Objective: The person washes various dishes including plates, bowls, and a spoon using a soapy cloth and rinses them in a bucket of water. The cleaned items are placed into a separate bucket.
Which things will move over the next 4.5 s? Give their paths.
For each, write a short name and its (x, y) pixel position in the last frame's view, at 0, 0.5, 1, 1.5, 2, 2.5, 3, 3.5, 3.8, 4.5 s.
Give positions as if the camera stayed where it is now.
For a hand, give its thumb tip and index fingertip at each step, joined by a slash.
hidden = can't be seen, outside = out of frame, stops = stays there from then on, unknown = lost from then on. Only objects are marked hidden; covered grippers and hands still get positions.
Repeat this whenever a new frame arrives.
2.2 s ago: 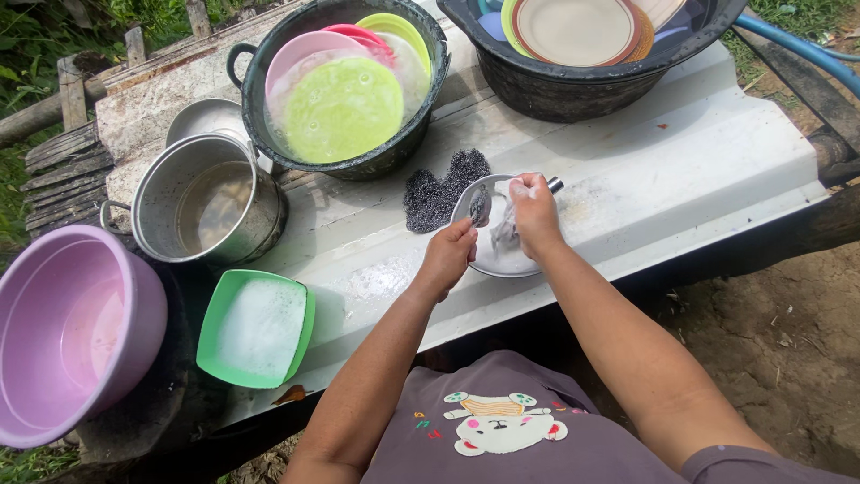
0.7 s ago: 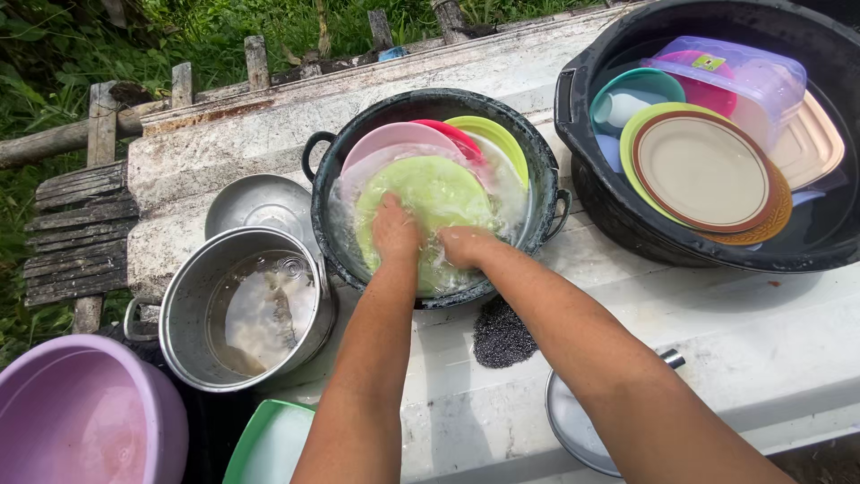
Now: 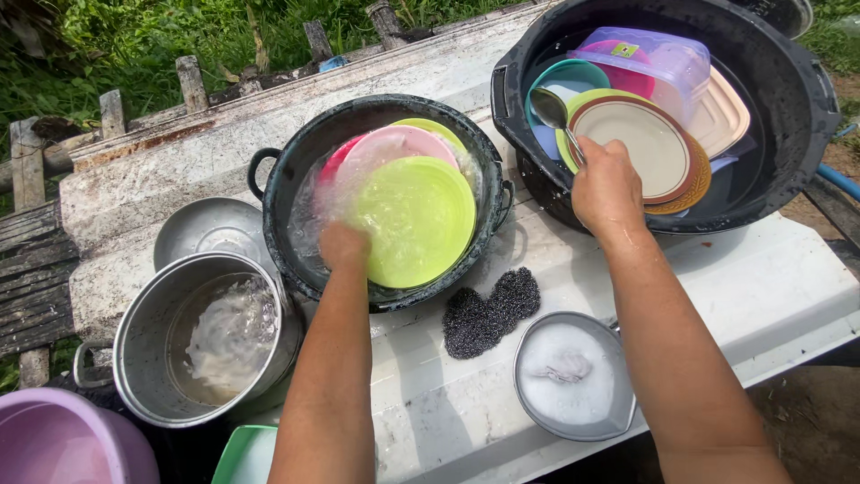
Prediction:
metal spoon: (560, 122) (768, 171) hidden hidden hidden hidden hidden hidden hidden hidden
white dishcloth: (564, 368) (564, 368) (553, 385) (600, 351) (517, 346) (510, 365) (562, 363) (493, 361) (482, 424) (552, 371)
lime green plastic plate: (410, 221) (377, 227) (395, 259) (539, 438) (587, 472) (594, 464) (583, 468) outside (575, 462) outside
left hand: (359, 234)/(341, 231) (316, 225)/(293, 219) (301, 227)/(274, 207) (407, 348)/(409, 305) (458, 365)/(471, 331) (469, 353)/(476, 318) (461, 355)/(456, 310) (471, 391)/(489, 354) (437, 377)/(452, 339) (504, 411)/(505, 353)
right hand: (582, 171)/(574, 143) (774, 186)/(804, 148) (551, 401)/(535, 369) (591, 318)/(565, 314) (498, 399)/(489, 348) (494, 408)/(488, 360) (566, 377)/(557, 351) (499, 378)/(496, 332) (506, 431)/(488, 389) (538, 385)/(541, 342)

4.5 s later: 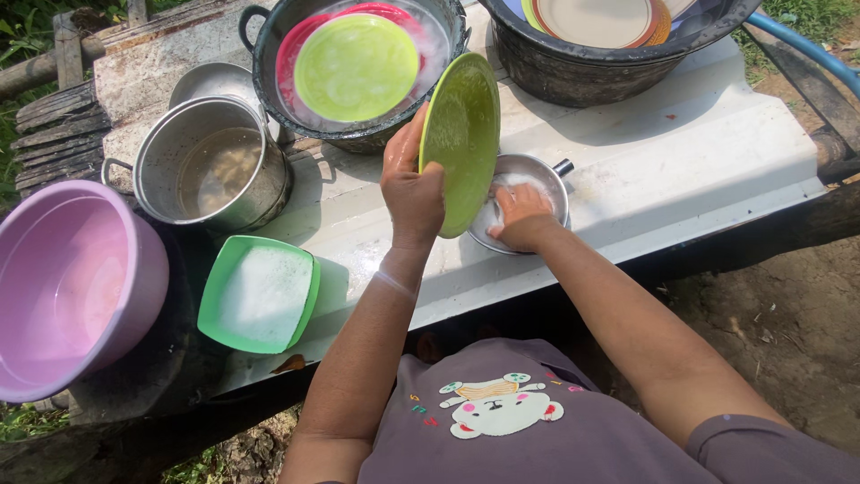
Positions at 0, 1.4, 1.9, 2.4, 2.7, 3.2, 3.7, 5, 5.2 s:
white dishcloth: (500, 208) (465, 158) (413, 192) (429, 178) (507, 205) (450, 163) (473, 128) (471, 130) (457, 138)
lime green plastic plate: (460, 144) (471, 185) (456, 173) (459, 188) (478, 156) (493, 173) (505, 184) (489, 191) (487, 193)
left hand: (429, 168)/(424, 107) (391, 177)/(408, 159) (374, 174)/(393, 157) (397, 169)/(411, 151) (438, 173)/(433, 118) (458, 191)/(449, 123) (473, 216)/(446, 139) (421, 189)/(439, 177) (420, 194)/(437, 184)
right hand: (488, 222)/(493, 187) (455, 182)/(453, 159) (414, 214)/(415, 210) (426, 224)/(422, 185) (500, 192)/(497, 184) (470, 130)/(464, 115) (458, 87)/(465, 105) (458, 155)/(467, 149) (459, 156)/(464, 150)

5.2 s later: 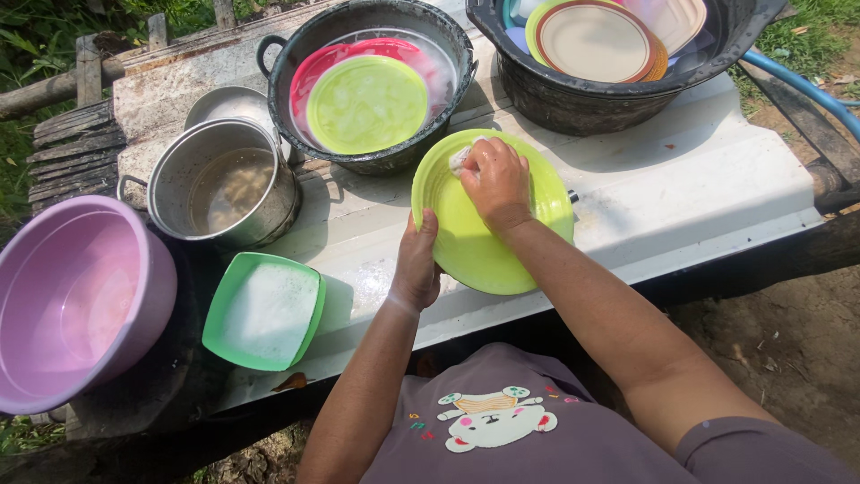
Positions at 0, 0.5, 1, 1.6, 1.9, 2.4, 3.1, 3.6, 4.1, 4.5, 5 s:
white dishcloth: (464, 159) (436, 180) (442, 226) (422, 172) (472, 182) (460, 173) (493, 179) (497, 195) (450, 207) (423, 194) (452, 124)
lime green plastic plate: (492, 211) (494, 221) (443, 196) (466, 195) (450, 199) (458, 189) (460, 187) (463, 185) (498, 216) (496, 231) (487, 216)
left hand: (428, 211)/(444, 202) (418, 213)/(442, 205) (366, 204)/(394, 188) (402, 206)/(419, 191) (382, 204)/(399, 187) (391, 190)/(405, 173) (400, 185)/(412, 171) (425, 220)/(415, 176) (453, 237)/(449, 198) (457, 253)/(450, 202) (447, 250)/(434, 201)
right hand: (465, 175)/(470, 170) (446, 182)/(449, 166) (450, 242)/(442, 225) (421, 209)/(420, 172) (463, 221)/(459, 182) (459, 208)/(455, 176) (485, 203)/(482, 173) (496, 179)/(479, 182) (454, 178)/(441, 170) (432, 165)/(428, 159) (436, 116)/(444, 128)

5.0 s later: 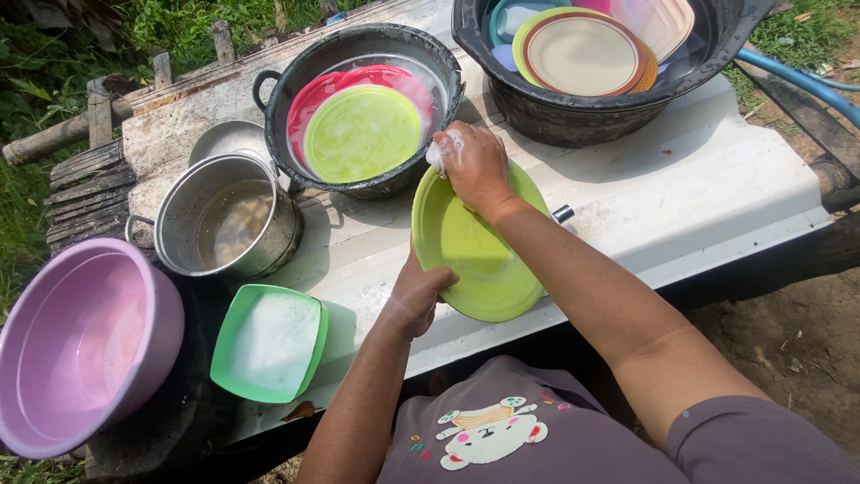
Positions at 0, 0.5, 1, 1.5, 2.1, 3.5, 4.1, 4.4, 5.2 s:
white dishcloth: (442, 152) (406, 217) (419, 199) (428, 244) (449, 178) (467, 158) (482, 128) (424, 201) (445, 202)
lime green plastic plate: (482, 239) (487, 244) (438, 202) (420, 203) (469, 232) (468, 232) (464, 213) (475, 208) (449, 182)
left hand: (443, 275)/(430, 226) (446, 270)/(449, 237) (371, 213)/(382, 195) (359, 216)/(368, 194) (390, 213)/(410, 198) (444, 214)/(452, 192) (431, 226)/(435, 206) (432, 208)/(439, 191) (391, 197)/(406, 181)
right hand: (426, 146)/(435, 155) (405, 186)/(417, 182) (430, 223)/(430, 187) (441, 248)/(428, 228) (431, 239)/(435, 172) (472, 140)/(476, 120) (465, 118)/(472, 132) (434, 175)/(442, 164) (448, 190)/(457, 148)

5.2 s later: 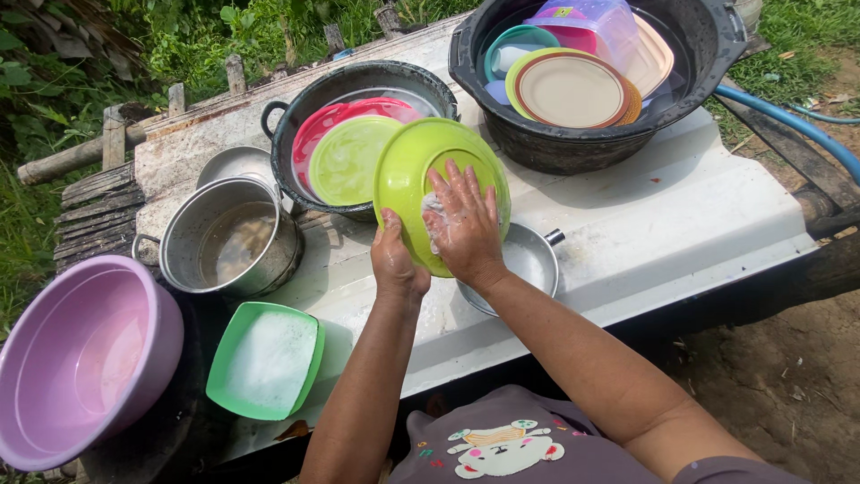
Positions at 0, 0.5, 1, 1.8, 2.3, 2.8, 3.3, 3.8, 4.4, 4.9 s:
white dishcloth: (437, 215) (526, 161) (455, 186) (491, 216) (418, 230) (452, 182) (518, 260) stops
lime green plastic plate: (441, 196) (440, 212) (471, 253) (435, 236) (417, 210) (450, 222) (322, 129) (389, 138) (393, 146) (383, 146)
left hand: (385, 211)/(400, 196) (378, 236)/(404, 215) (431, 285)/(426, 232) (407, 279)/(384, 236) (364, 228)/(358, 212) (381, 225)/(384, 207) (295, 159)/(265, 131) (358, 163)/(343, 151) (349, 157)/(337, 152) (343, 170)/(333, 170)
right hand: (440, 204)/(449, 164) (523, 150)/(522, 155) (422, 179)/(431, 173) (473, 172)/(487, 186) (422, 236)/(408, 213) (424, 244)/(417, 190) (477, 229)/(472, 205) (428, 153)/(440, 99) (425, 165)/(433, 148) (423, 154)/(430, 124)

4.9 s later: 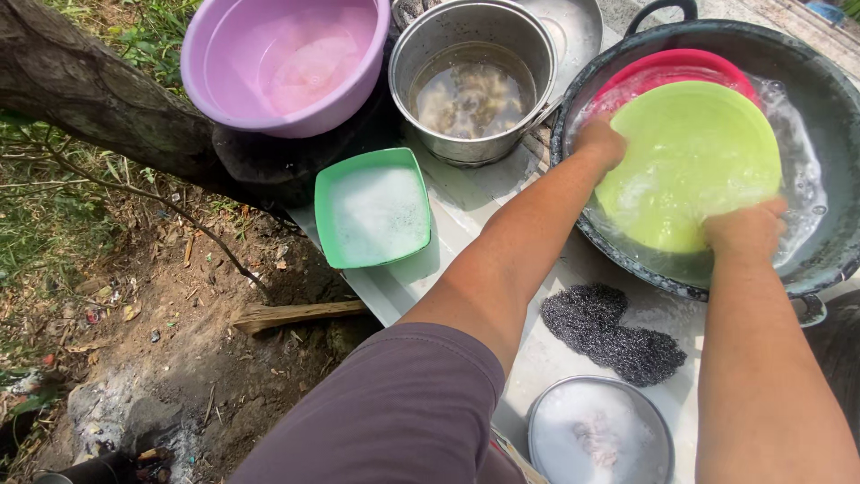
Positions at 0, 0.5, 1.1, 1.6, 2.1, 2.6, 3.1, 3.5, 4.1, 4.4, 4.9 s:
white dishcloth: (597, 438) (597, 438) (597, 438) (597, 438) (597, 438) (597, 438) (597, 438) (597, 438) (597, 438) (597, 438) (570, 471)
lime green plastic plate: (688, 167) (660, 197) (638, 193) (654, 192) (633, 195) outside (812, 203) outside outside outside outside
lime green plastic plate: (585, 303) (585, 303) (585, 303) (585, 303) (585, 303) (585, 303) (585, 303) (585, 303) (585, 303) (686, 213) (695, 206)
left hand: (616, 140)/(610, 123) (641, 217)/(644, 199) (639, 266)/(652, 237) (639, 237)/(646, 234) (683, 203)/(711, 191) (730, 133)/(735, 98) (724, 138)/(716, 132) (765, 176)/(742, 198) outside (647, 198)/(654, 161) (605, 180)/(604, 151)
right hand: (707, 225)/(772, 210) (675, 245)/(718, 242) (673, 240)/(705, 239) (692, 222)/(721, 220) (667, 222)/(678, 197) outside outside outside outside outside (557, 461)/(586, 434)

